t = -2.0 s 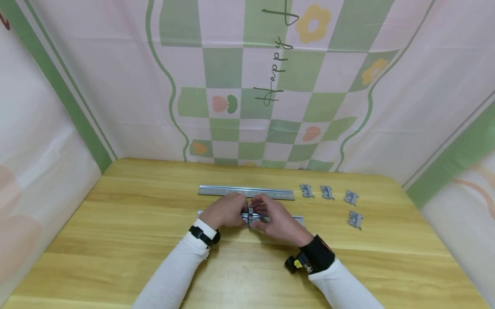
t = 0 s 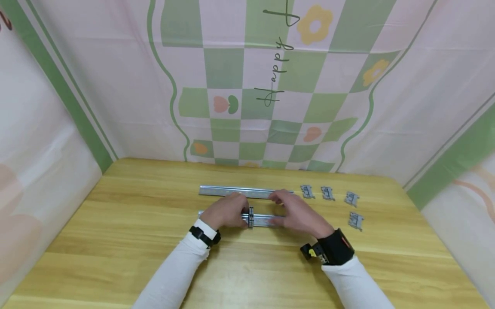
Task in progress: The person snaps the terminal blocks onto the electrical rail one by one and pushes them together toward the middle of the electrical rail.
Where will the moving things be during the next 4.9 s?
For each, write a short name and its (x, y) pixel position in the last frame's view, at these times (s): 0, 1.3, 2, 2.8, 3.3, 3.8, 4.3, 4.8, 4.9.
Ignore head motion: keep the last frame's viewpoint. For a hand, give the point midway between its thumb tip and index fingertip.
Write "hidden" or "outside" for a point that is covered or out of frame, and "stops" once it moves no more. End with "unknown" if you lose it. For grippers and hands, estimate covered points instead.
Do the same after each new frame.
right hand: (279, 210) (315, 207) (324, 204) (340, 203) (348, 210) (352, 214) (354, 217) stops

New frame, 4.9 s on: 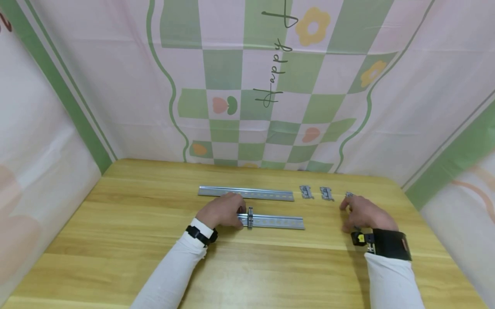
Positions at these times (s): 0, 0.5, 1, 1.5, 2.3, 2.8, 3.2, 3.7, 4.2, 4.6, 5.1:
grey terminal block: hidden hidden hidden hidden hidden (344, 210) (342, 209) (340, 207) (335, 203) (324, 200) (317, 199)
right hand: (352, 219) (353, 220) (354, 220) (355, 220) (353, 218) (349, 215) (348, 213) (345, 210) (339, 204) (331, 200) (324, 200)

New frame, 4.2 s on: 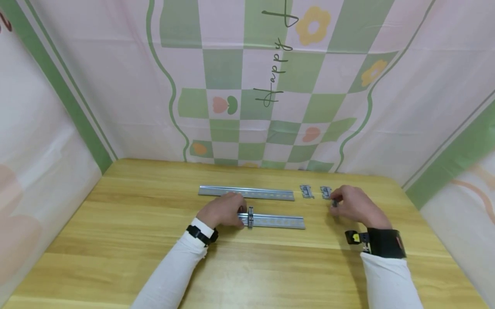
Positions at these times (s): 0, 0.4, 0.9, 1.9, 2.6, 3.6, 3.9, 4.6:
grey terminal block: (335, 203) (324, 199) (317, 198) (308, 198) (297, 200) (290, 200) (287, 200) (280, 203)
right hand: (339, 204) (331, 200) (324, 200) (314, 201) (304, 202) (296, 202) (293, 202) (286, 205)

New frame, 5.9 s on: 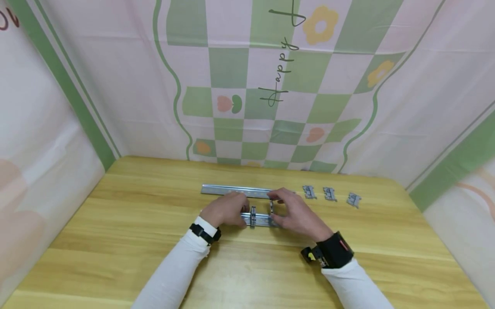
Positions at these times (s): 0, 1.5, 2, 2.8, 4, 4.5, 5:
grey terminal block: (271, 208) (261, 212) (258, 213) stops
right hand: (280, 206) (270, 210) (269, 210) (268, 210) stops

